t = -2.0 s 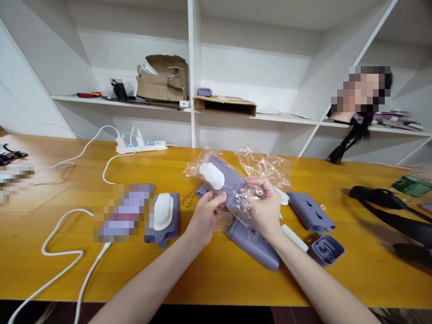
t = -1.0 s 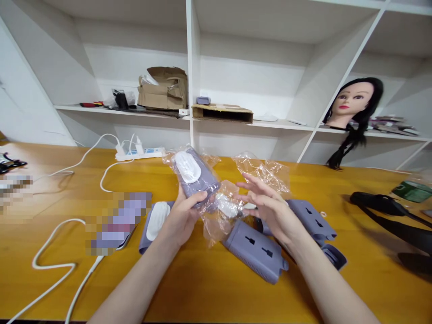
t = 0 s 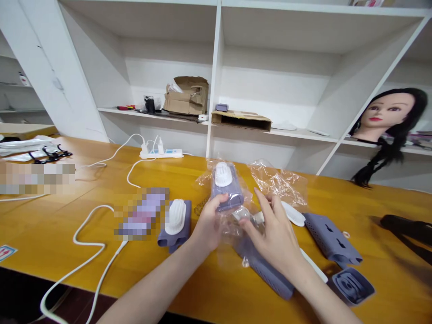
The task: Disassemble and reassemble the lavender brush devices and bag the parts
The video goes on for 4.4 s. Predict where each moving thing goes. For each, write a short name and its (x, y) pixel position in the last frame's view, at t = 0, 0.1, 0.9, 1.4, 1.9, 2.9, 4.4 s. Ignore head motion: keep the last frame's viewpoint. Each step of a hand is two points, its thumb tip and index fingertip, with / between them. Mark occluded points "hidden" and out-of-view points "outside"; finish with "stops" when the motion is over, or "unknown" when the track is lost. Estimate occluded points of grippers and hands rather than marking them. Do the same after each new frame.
lavender brush device in clear plastic bag: (225, 185) (223, 185) (216, 169) (187, 174) (192, 175) stops
lavender body shell with two slots: (269, 272) (269, 272) (269, 272) (269, 272) (269, 272) (269, 272) (238, 208)
left hand: (229, 195)/(238, 199) (225, 195)/(235, 197) (209, 175)/(212, 174) (183, 170)/(184, 173) (190, 168)/(186, 165) (224, 240)/(235, 233) (235, 221)/(238, 190)
right hand: (243, 217)/(252, 190) (242, 224)/(252, 192) (251, 213)/(249, 191) (251, 211)/(246, 198) (250, 211)/(245, 203) (269, 221)/(263, 219) (277, 202)/(276, 192)

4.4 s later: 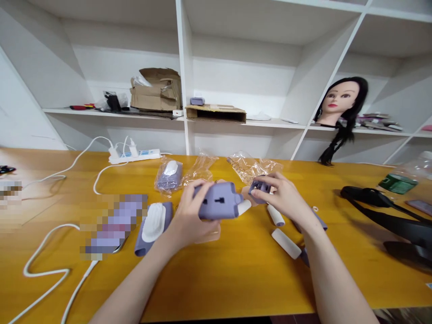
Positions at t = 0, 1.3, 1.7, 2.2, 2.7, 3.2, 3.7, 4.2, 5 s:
lavender body shell with two slots: (216, 202) (207, 198) (211, 201) (211, 201) (210, 201) (209, 203) (201, 222) (204, 228) (205, 227)
lavender end cap with oval button: (259, 190) (246, 197) (242, 197) (240, 197) (240, 198) (242, 193) (238, 198) (238, 196) (238, 194)
left hand: (215, 215)/(215, 184) (204, 211)/(208, 183) (206, 216)/(211, 184) (208, 216)/(211, 182) (207, 215)/(211, 182) (210, 218)/(212, 182) (196, 202)/(201, 213) (201, 204)/(205, 211) (203, 202)/(205, 209)
right hand: (253, 190)/(253, 181) (240, 211)/(237, 172) (233, 217)/(233, 175) (230, 214)/(230, 180) (229, 213)/(230, 181) (234, 208)/(236, 174) (234, 223)/(238, 174) (236, 220)/(236, 177) (235, 220)/(235, 175)

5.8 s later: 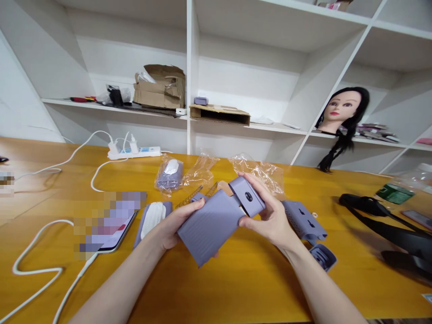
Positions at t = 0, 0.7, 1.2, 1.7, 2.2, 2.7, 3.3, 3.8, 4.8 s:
lavender body shell with two slots: (209, 228) (211, 228) (212, 229) (212, 230) (209, 220) (213, 206) (214, 209) stops
lavender end cap with oval button: (246, 196) (246, 195) (249, 195) (248, 197) (246, 198) (241, 193) (237, 196) (236, 197) (233, 197)
left hand: (206, 199)/(215, 211) (206, 201)/(211, 211) (208, 204)/(212, 213) (209, 204)/(211, 214) (209, 214)/(216, 203) (214, 220)/(212, 187) (212, 225)/(211, 188) (213, 225)/(213, 190) (215, 225)/(212, 188)
right hand: (236, 222)/(244, 175) (252, 197)/(244, 179) (254, 197)/(248, 178) (254, 202)/(246, 181) (251, 203)/(245, 177) (244, 195)/(240, 176) (239, 198)/(239, 179) (238, 202)/(236, 182) (237, 203)/(235, 182)

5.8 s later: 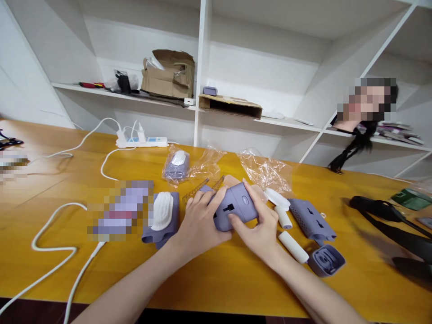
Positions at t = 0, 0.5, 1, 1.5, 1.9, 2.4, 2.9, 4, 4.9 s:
lavender body shell with two slots: (224, 211) (209, 223) (228, 230) (226, 243) (229, 242) (228, 241) (232, 233) (221, 222) (223, 229)
lavender end cap with oval button: (244, 202) (242, 186) (245, 200) (235, 202) (236, 204) (235, 202) (238, 196) (237, 185) (247, 198)
left hand: (226, 226)/(225, 189) (225, 214)/(234, 197) (230, 213)/(231, 181) (228, 212)/(224, 180) (230, 214)/(228, 187) (229, 209)/(227, 185) (231, 204)/(224, 183) (214, 188)/(239, 199) (225, 202)/(231, 220)
right hand: (234, 212)/(243, 181) (243, 213)/(244, 173) (240, 220)/(242, 178) (224, 225)/(247, 187) (226, 224)/(246, 194) (228, 219)/(246, 193) (234, 212)/(248, 186) (233, 238)/(251, 173) (238, 233)/(252, 174)

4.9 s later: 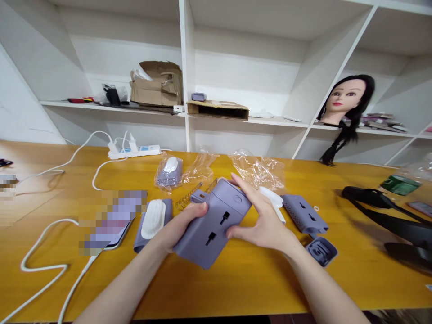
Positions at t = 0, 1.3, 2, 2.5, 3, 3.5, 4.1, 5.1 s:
lavender body shell with two slots: (209, 230) (202, 235) (200, 233) (202, 237) (204, 235) (204, 238) (207, 241) (205, 236)
lavender end cap with oval button: (232, 197) (231, 213) (232, 205) (232, 206) (233, 207) (234, 208) (236, 210) (235, 206)
left hand: (209, 203)/(220, 220) (217, 221)/(219, 231) (211, 208)/(210, 226) (211, 204)/(219, 222) (214, 213)/(215, 221) (215, 213)/(216, 224) (219, 213)/(221, 231) (212, 210)/(216, 226)
right hand: (225, 233)/(233, 173) (239, 221)/(228, 192) (236, 230)/(226, 182) (227, 245)/(225, 180) (246, 209)/(226, 184) (245, 214)/(229, 189) (247, 211)/(227, 198) (230, 245)/(227, 185)

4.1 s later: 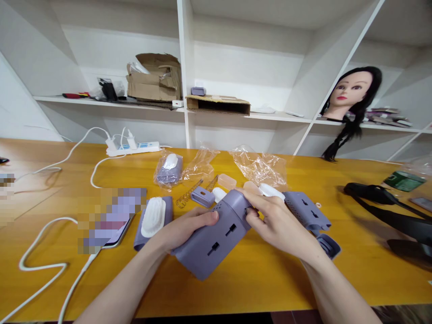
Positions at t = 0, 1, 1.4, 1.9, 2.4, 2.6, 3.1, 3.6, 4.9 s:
left hand: (222, 212)/(223, 230) (214, 209)/(218, 225) (212, 202)/(221, 223) (219, 212)/(226, 230) (219, 212)/(222, 230) (220, 209)/(223, 228) stops
right hand: (250, 209)/(230, 196) (233, 244)/(230, 182) (237, 236)/(227, 180) (245, 204)/(228, 189) (235, 260)/(227, 183) (232, 249)/(228, 182) (237, 241)/(227, 183) (249, 217)/(228, 185) (232, 249)/(228, 188)

